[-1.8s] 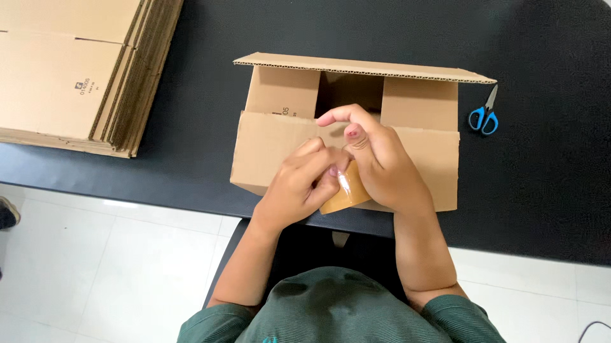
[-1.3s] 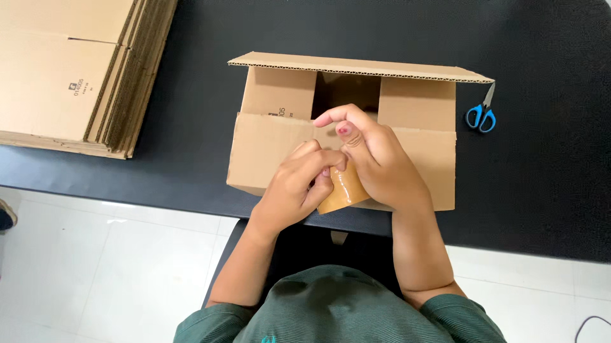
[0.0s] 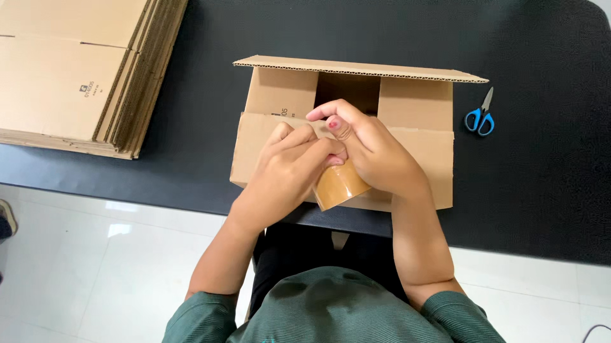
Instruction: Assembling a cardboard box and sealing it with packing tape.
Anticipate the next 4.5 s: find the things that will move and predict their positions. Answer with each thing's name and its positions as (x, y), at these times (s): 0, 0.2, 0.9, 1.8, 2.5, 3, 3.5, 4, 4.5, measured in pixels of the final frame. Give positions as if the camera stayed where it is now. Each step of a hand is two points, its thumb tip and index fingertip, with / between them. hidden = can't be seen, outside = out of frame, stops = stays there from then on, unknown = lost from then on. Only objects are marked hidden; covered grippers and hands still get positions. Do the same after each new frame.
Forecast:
roll of tan packing tape: (342, 181) (339, 181) (345, 182) (355, 164) (342, 130) (331, 83) (336, 85) (339, 101) (331, 101)
left hand: (340, 156)/(337, 160) (335, 156)/(337, 161) (330, 155)/(335, 153) (354, 150)/(352, 145) (329, 93)/(327, 92) (295, 86)/(301, 82) (300, 92)/(301, 95) (229, 89)/(229, 93) (235, 105)/(230, 108)
right hand: (330, 117)/(310, 122) (328, 118)/(308, 120) (327, 112)/(310, 119) (356, 85)/(360, 74) (361, 82)/(358, 122) (332, 144)/(345, 68) (348, 90)/(349, 76) (346, 108)/(348, 78) (329, 109)/(342, 77)

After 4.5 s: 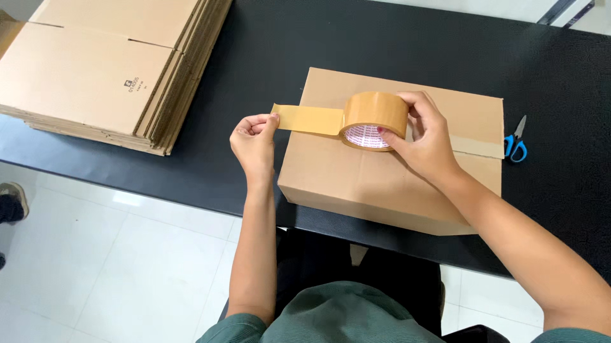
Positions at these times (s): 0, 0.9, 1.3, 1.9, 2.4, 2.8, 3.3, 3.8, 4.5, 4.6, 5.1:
roll of tan packing tape: (374, 121) (362, 124) (365, 124) (368, 126) (356, 122) (355, 122) (356, 124) (357, 125) (350, 126) stops
left hand: (275, 116)/(270, 118) (272, 119)/(268, 122) (224, 134)/(239, 143) (285, 125)/(288, 132) (273, 122)/(274, 129) (262, 115)/(265, 122) (272, 123)/(274, 130) (297, 134)/(294, 148) (283, 137)/(302, 141) (279, 125)/(308, 120) (319, 154)/(290, 76)
right hand: (375, 129)/(391, 99) (366, 143)/(382, 109) (369, 141)/(383, 108) (367, 141)/(382, 112) (359, 147)/(375, 112) (360, 149)/(375, 116) (361, 149)/(376, 116) (361, 150)/(375, 117) stops

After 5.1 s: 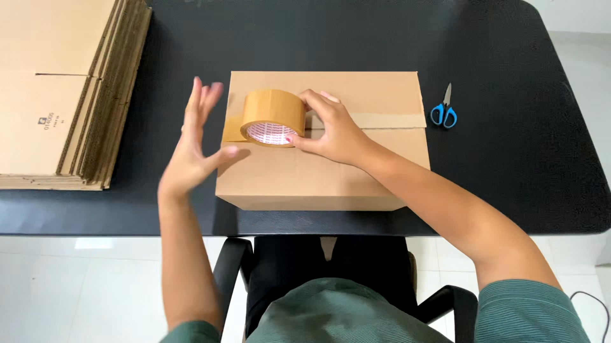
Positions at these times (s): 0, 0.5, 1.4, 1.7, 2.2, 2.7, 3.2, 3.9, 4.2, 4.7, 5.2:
brown cardboard box: (325, 138) (323, 142) (323, 138) (323, 136) (321, 136) (309, 136) (271, 137) (268, 140) (261, 135) stops
roll of tan packing tape: (273, 118) (319, 120) (474, 127) (465, 131) (450, 138) (427, 145) (396, 154) (384, 163) (384, 166) (394, 159) (379, 162)
blue-handled scissors: (445, 107) (445, 107) (445, 107) (445, 107) (445, 107) (445, 107) (445, 107) (445, 107) (445, 107) (441, 104) (425, 128)
left hand: (244, 152)/(196, 79) (256, 166)/(237, 79) (258, 165)/(242, 84) (257, 163)/(243, 80) (258, 160)/(242, 87) (367, 160)/(326, 121) (423, 187)/(384, 133) (396, 186)/(378, 147) (392, 194)/(386, 175) (391, 148)/(392, 140) (387, 151)/(400, 146)
right hand: (288, 139)/(292, 109) (335, 132)/(334, 104) (495, 125)/(483, 111) (481, 125)/(472, 116) (466, 139)/(459, 126) (431, 141)/(431, 132) (390, 151)/(395, 144) (385, 159)/(383, 143) (377, 171)/(395, 146) (428, 117)/(441, 117) (418, 144)/(429, 145)

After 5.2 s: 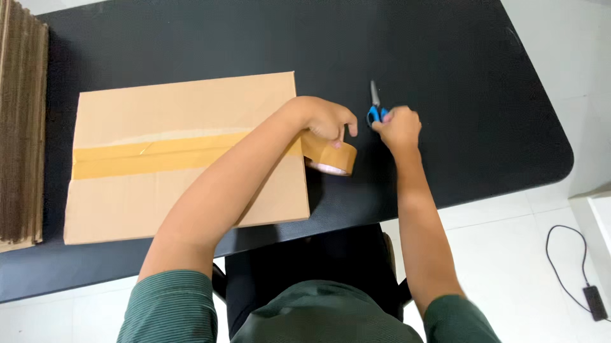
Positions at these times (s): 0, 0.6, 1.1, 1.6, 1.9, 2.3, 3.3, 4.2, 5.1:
roll of tan packing tape: (332, 157) (369, 143) (374, 139) (376, 139) (377, 140) (380, 142) (374, 151) (377, 136) (355, 159)
blue-handled scissors: (377, 108) (357, 214) (344, 196) (347, 169) (347, 172) (349, 176) (352, 186) (410, 169) (385, 165)
left hand: (337, 145)/(351, 135) (361, 128)/(379, 110) (365, 128)/(383, 107) (365, 128)/(382, 105) (365, 128)/(380, 107) (369, 128)/(382, 109) (364, 144)/(375, 123) (391, 144)/(411, 129) (363, 168)/(366, 166)
right hand: (374, 126)/(386, 124) (340, 239)/(346, 226) (351, 209)/(331, 215) (348, 174)/(334, 187) (343, 182)/(337, 194) (342, 186)/(340, 195) (342, 186)/(342, 200) (390, 174)/(407, 176) (383, 174)/(396, 168)

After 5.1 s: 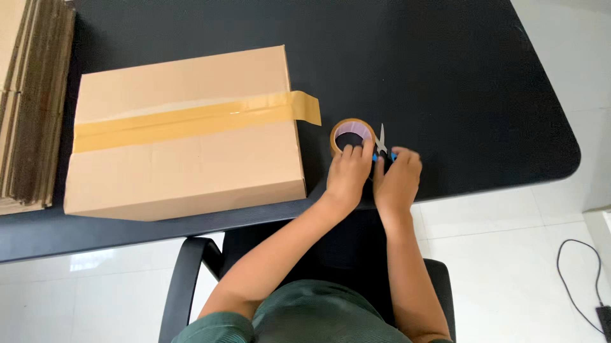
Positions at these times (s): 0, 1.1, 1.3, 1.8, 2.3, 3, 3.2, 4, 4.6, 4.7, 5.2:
brown cardboard box: (186, 131) (186, 131) (195, 133) (196, 137) (201, 136) (206, 127) (210, 116) (215, 109) (210, 113) (205, 111) (213, 123)
left hand: (362, 152)/(364, 149) (78, 161)/(69, 145) (124, 140)/(89, 121) (131, 145)/(91, 122) (104, 154)/(64, 137) (19, 135)/(74, 123) (17, 147)/(52, 127) (116, 184)/(126, 154) (236, 179)/(218, 148) (232, 176)/(215, 144) (240, 150)/(200, 110)
right hand: (382, 159)/(394, 154) (321, 105)/(319, 111) (319, 112)/(322, 121) (301, 126)/(301, 138) (308, 117)/(299, 96) (315, 89)/(303, 80) (323, 91)/(322, 73) (322, 100)/(328, 81) (252, 48)/outside (243, 51)/(223, 4) (250, 137)/(245, 107)

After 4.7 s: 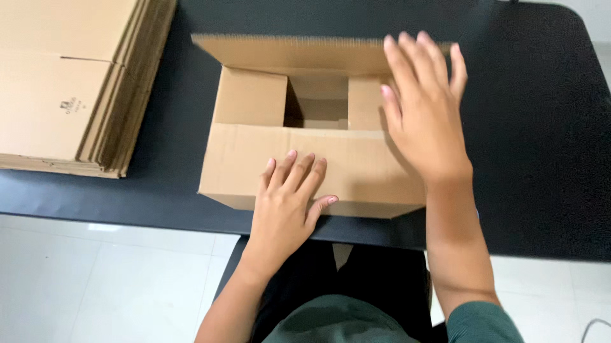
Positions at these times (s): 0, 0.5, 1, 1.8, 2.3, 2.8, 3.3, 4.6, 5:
brown cardboard box: (315, 129) (315, 139) (317, 136) (316, 139) stops
roll of tan packing tape: (438, 182) (438, 182) (431, 184) (461, 115) (325, 117) (327, 118) (330, 121) stops
left hand: (334, 198)/(324, 163) (349, 175)/(314, 128) (342, 165)/(317, 125) (311, 157)/(314, 124) (316, 152)/(302, 117) (317, 154)/(309, 121) (309, 141)/(302, 125) (307, 142)/(303, 138) (309, 142)/(305, 132)
right hand: (387, 87)/(386, 43) (357, 163)/(356, 133) (440, 206)/(437, 190) (446, 152)/(501, 116) (332, 145)/(347, 113) (333, 146)/(347, 119) (328, 154)/(353, 126) (322, 159)/(347, 131) (324, 159)/(347, 132)

